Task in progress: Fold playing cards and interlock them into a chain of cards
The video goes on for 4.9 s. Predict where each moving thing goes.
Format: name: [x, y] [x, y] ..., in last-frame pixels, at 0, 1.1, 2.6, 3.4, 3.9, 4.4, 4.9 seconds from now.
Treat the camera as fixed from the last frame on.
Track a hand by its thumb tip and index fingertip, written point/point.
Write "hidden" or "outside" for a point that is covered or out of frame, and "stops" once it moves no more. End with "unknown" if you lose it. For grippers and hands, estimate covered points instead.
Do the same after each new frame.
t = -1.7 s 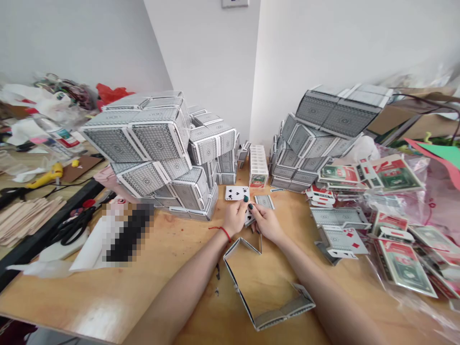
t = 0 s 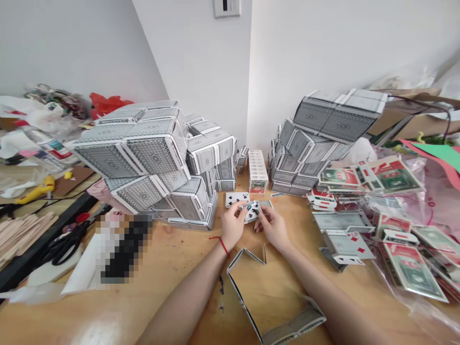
left hand: [246, 210]/[248, 203] [251, 217]/[257, 213] [256, 226]/[258, 226] [256, 227]/[258, 225] [255, 228]/[258, 226] [253, 227]/[252, 228] [255, 227]/[256, 227]

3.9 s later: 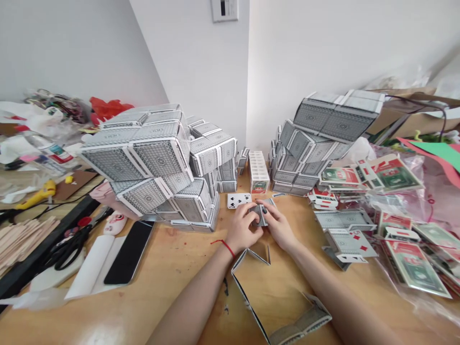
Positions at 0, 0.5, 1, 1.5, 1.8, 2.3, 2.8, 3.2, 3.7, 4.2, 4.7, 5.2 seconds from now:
left hand: [258, 228]/[260, 226] [256, 227]/[255, 228] [258, 227]/[259, 227] [254, 212]/[254, 220] [253, 218]/[249, 220] [259, 226]/[254, 214] [259, 225]/[257, 204] [254, 221]/[254, 203] [254, 223]/[255, 205] [254, 220]/[253, 202] [253, 220]/[255, 203] [256, 218]/[255, 208]
right hand: [264, 212]/[260, 203] [262, 213]/[257, 204] [264, 213]/[262, 202] [258, 222]/[270, 201] [255, 221]/[266, 201] [264, 216]/[266, 197] [267, 210]/[262, 200] [262, 211]/[257, 212] [262, 211]/[263, 217] [261, 217]/[258, 207] [260, 220]/[254, 212] [264, 213]/[262, 215]

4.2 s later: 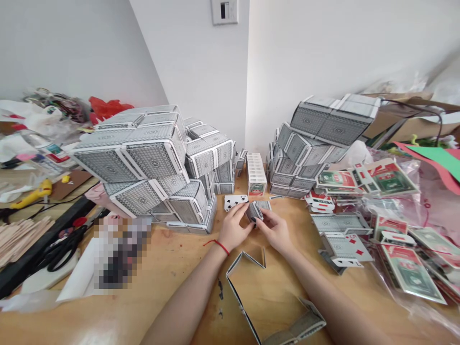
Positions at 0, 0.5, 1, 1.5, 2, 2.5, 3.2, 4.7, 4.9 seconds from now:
folded playing card piece: [254, 213] [254, 214] [255, 221] [257, 225] [264, 205] [264, 208] [270, 206] stops
pair of spade playing cards: [236, 202] [236, 202] [236, 202] [236, 202] [238, 202] [238, 202] [253, 213] [254, 219] [255, 220]
left hand: [251, 223]/[250, 204] [250, 223]/[252, 206] [253, 220]/[252, 211] [253, 218]/[252, 221] [241, 214]/[244, 208] [238, 212]/[245, 207] [246, 218]/[256, 214] [245, 222]/[255, 229] [244, 222]/[256, 219]
right hand: [257, 220]/[255, 210] [256, 223]/[251, 215] [261, 216]/[258, 218] [263, 217]/[260, 223] [269, 209]/[269, 202] [275, 209]/[273, 205] [262, 212]/[261, 216] stops

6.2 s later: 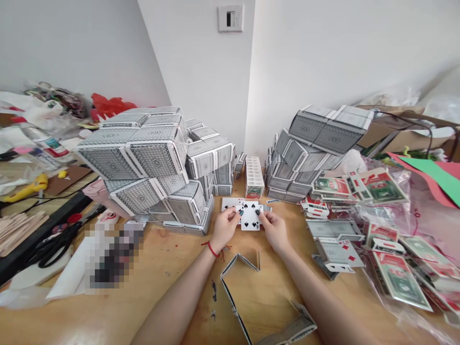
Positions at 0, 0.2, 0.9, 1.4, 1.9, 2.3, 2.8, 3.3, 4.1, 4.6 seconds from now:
left hand: [242, 215]/[244, 209] [242, 214]/[244, 210] [241, 214]/[244, 211] [238, 213]/[244, 213] [243, 216]/[248, 212] [246, 216]/[248, 214] [244, 214]/[245, 220] [245, 215]/[242, 227] stops
right hand: [260, 213]/[257, 221] [260, 213]/[257, 221] [257, 214]/[255, 218] [257, 216]/[255, 220] [258, 217]/[255, 217] [256, 218]/[253, 216] [254, 221]/[253, 217] [253, 221]/[253, 218] [256, 216]/[250, 215] [256, 218]/[251, 219]

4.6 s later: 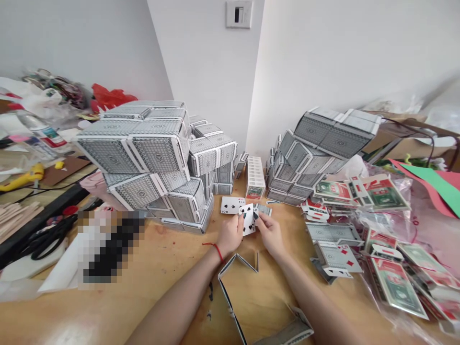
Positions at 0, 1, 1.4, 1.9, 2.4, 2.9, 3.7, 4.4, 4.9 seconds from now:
pair of spade playing cards: [249, 218] [248, 220] [244, 224] [239, 226] [247, 215] [246, 219] [248, 223] [250, 224] [248, 231]
left hand: [244, 217]/[243, 229] [244, 218]/[243, 230] [249, 219]/[247, 223] [246, 217]/[246, 214] [240, 212]/[246, 213] [240, 213]/[241, 207] [242, 218]/[244, 211] [242, 217]/[245, 212] [241, 219]/[247, 221]
right hand: [256, 218]/[251, 220] [251, 218]/[248, 228] [251, 221]/[253, 234] [244, 229]/[246, 240] [250, 220]/[251, 230] [253, 217]/[252, 224] [255, 218]/[254, 213] [255, 219]/[254, 215] [254, 217]/[249, 221]

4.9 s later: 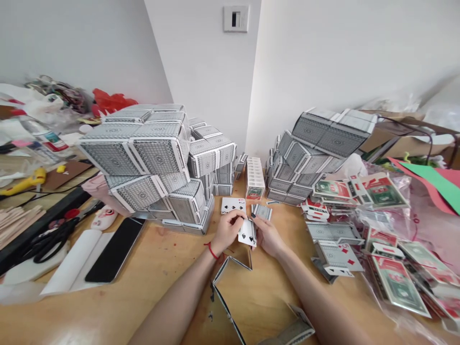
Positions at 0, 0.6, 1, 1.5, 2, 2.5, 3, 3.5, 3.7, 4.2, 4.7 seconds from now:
pair of spade playing cards: [248, 231] [240, 224] [241, 225] [242, 226] [247, 214] [249, 226] [247, 227] [244, 221] [245, 221] [243, 225] [244, 226]
left hand: [242, 220]/[247, 221] [241, 213]/[245, 211] [247, 219]/[247, 218] [245, 218]/[246, 221] [244, 217]/[242, 217] [244, 220]/[244, 227] [240, 215]/[243, 216] [237, 218]/[242, 212] [238, 217]/[243, 214] [235, 219]/[238, 224] [239, 219]/[241, 224]
right hand: [254, 217]/[249, 222] [248, 220]/[247, 223] [246, 224]/[242, 226] [246, 225]/[241, 227] [254, 218]/[254, 219] [254, 218]/[251, 220] [252, 220]/[248, 216] [252, 220]/[250, 216] [252, 220]/[249, 215] [250, 222]/[250, 224] [251, 220]/[251, 223]

